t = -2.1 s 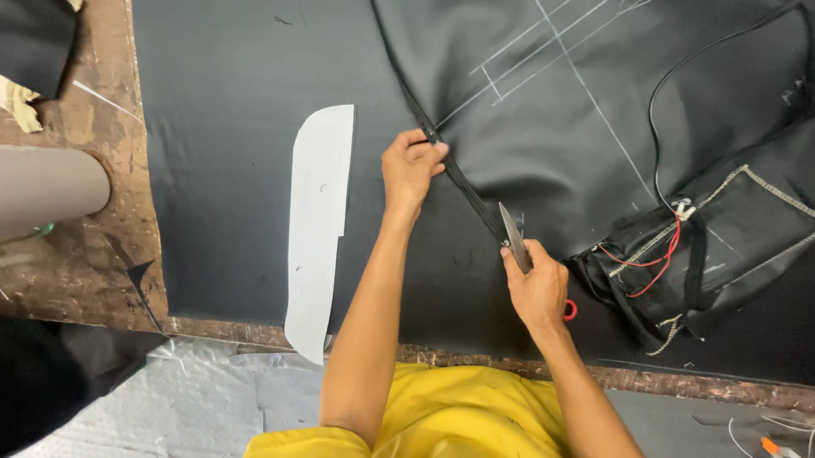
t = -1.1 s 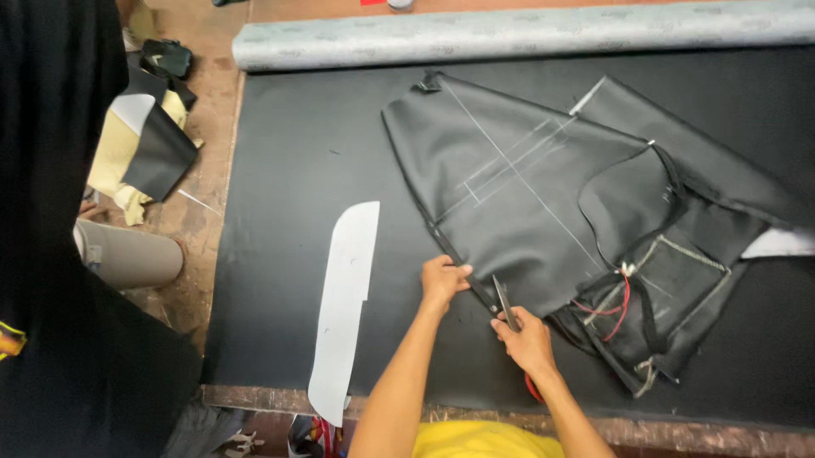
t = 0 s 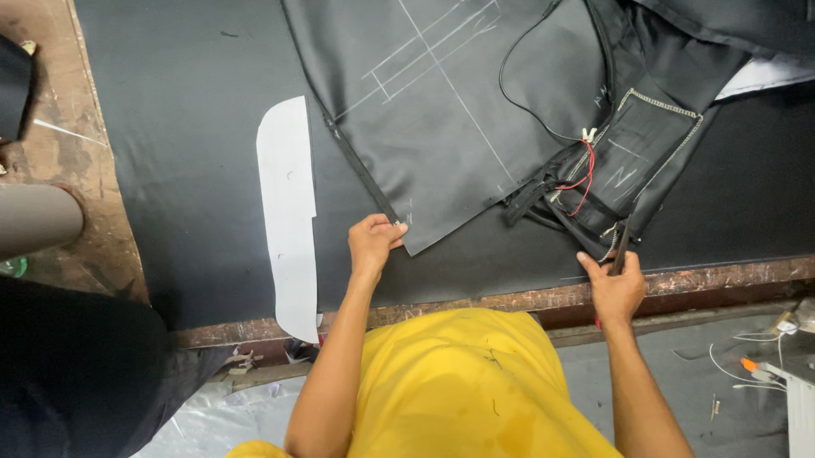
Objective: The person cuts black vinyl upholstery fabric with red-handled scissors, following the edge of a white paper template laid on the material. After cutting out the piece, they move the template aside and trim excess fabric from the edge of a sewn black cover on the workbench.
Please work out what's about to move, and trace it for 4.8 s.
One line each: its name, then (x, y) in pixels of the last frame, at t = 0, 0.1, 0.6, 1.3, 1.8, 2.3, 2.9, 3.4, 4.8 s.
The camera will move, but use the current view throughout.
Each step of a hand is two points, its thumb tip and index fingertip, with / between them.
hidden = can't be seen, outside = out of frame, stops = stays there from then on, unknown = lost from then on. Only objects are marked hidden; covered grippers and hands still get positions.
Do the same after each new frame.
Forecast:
red-handled scissors: (615, 275) (614, 276) (616, 279) (452, 254) (454, 254) (450, 251) (467, 259) stops
left hand: (403, 227)/(395, 221) (401, 227)/(395, 224) (383, 230)/(388, 231) (387, 232)/(390, 232) (385, 231)/(388, 231) (393, 234)/(396, 235) (372, 225)/(367, 221) (374, 200)/(370, 196) (379, 214)/(372, 202)
right hand: (580, 256)/(609, 260) (581, 256)/(609, 259) (597, 252)/(608, 260) (423, 250)/(436, 248) (422, 247)/(438, 247) (418, 243)/(431, 243) (437, 251)/(446, 248) stops

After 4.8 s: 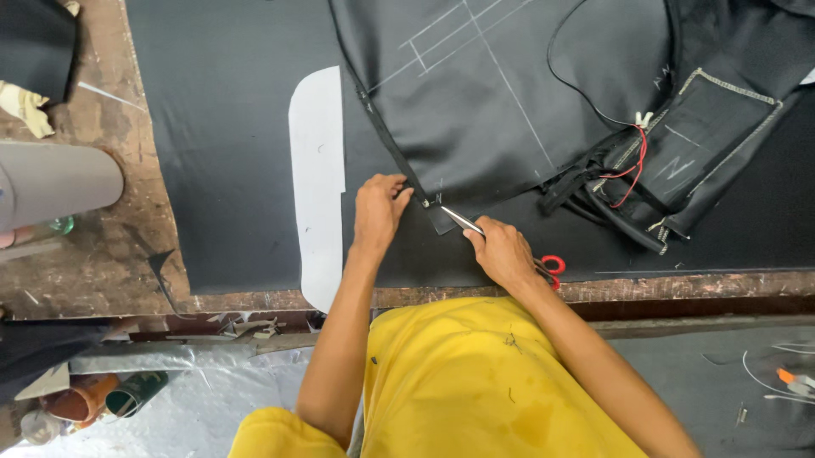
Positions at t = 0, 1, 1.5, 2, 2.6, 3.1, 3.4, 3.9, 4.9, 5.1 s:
left hand: (409, 194)/(403, 181) (413, 189)/(411, 180) (397, 173)/(388, 177) (391, 152)/(388, 146) (365, 135)/(362, 146) (390, 155)/(389, 146) (393, 155)/(390, 150) (380, 132)/(370, 139) (345, 81)/(348, 88) (348, 77)/(352, 84)

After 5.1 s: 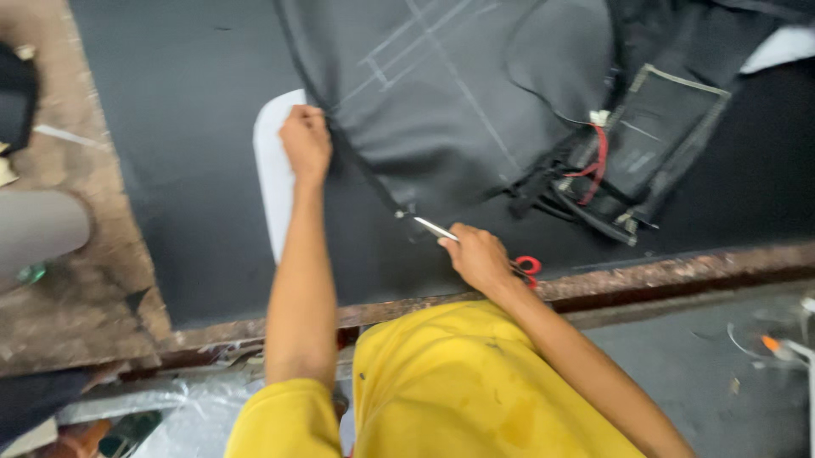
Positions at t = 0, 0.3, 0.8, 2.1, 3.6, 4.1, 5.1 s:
red-handled scissors: (474, 248) (472, 248) (536, 286) (659, 235) (642, 232) stops
sewn black vinyl cover: (530, 75) (526, 79) (527, 80) (515, 71) (518, 74) (517, 62) (518, 66)
left hand: (313, 100)/(318, 106) (283, 106)/(293, 118) (498, 192)/(490, 173) (515, 185)/(509, 173) (508, 184)/(506, 176) (495, 189)/(499, 176) (494, 162)/(495, 159)
right hand: (443, 241)/(457, 241) (444, 239)/(455, 241) (508, 273)/(514, 273) (631, 224)/(628, 226) (618, 219)/(616, 221) stops

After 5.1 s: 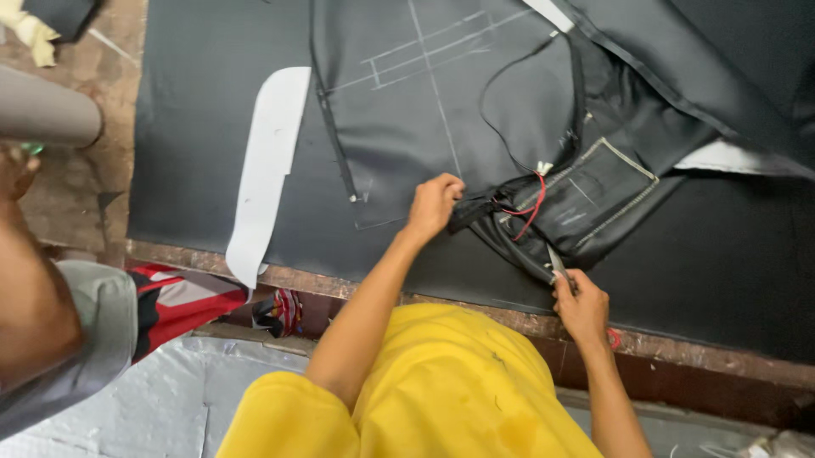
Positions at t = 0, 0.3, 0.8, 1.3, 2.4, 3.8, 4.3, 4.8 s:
left hand: (459, 188)/(461, 186) (468, 195)/(468, 187) (454, 188)/(449, 187) (467, 199)/(465, 194) (468, 187)/(466, 179) (448, 216)/(445, 206) (449, 213)/(444, 208) (451, 219)/(451, 211)

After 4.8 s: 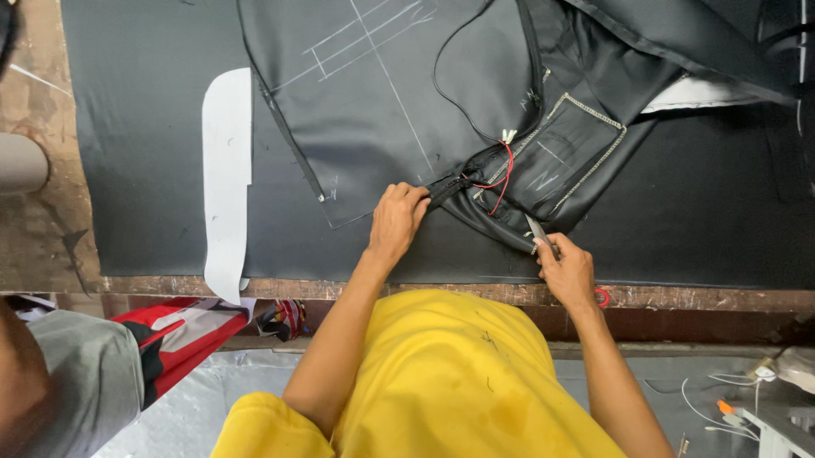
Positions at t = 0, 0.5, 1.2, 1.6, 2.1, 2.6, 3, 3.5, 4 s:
left hand: (424, 200)/(423, 192) (420, 201)/(415, 196) (436, 207)/(440, 196) (436, 202)/(434, 197) (418, 217)/(412, 208) (431, 216)/(426, 212) (415, 228)/(410, 224) (435, 217)/(436, 206) (429, 219)/(427, 216)

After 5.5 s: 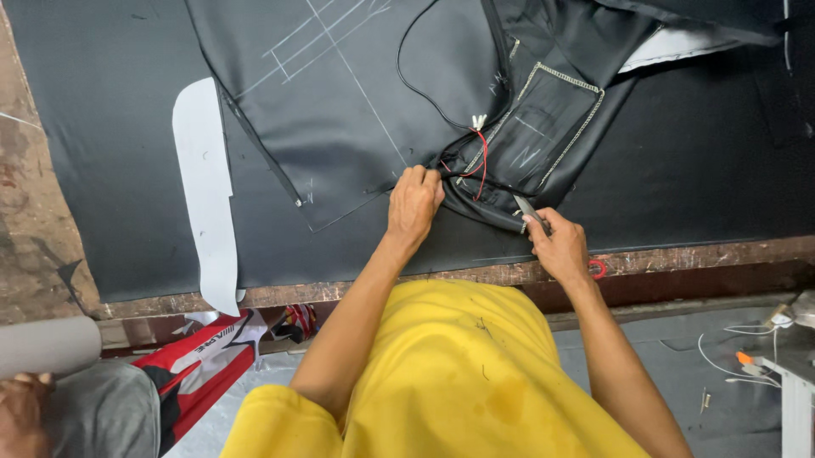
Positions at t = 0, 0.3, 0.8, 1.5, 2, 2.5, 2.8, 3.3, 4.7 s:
red-handled scissors: (553, 237) (553, 236) (555, 232) (559, 225) (556, 231) (559, 243) (590, 265) (629, 263) (662, 237)
left hand: (440, 184)/(435, 179) (432, 192)/(427, 187) (433, 234)/(433, 217) (419, 199)/(416, 185) (422, 192)/(412, 180) (432, 188)/(422, 175) (507, 217)/(501, 196) (496, 199)/(492, 186) (544, 203)/(554, 179)
right hand: (525, 217)/(530, 221) (525, 217)/(529, 221) (532, 216)/(534, 216) (535, 211)/(537, 212) (531, 215)/(533, 217) (535, 232)/(537, 236) (568, 249)/(568, 253) (607, 247)/(611, 244) (644, 214)/(653, 215)

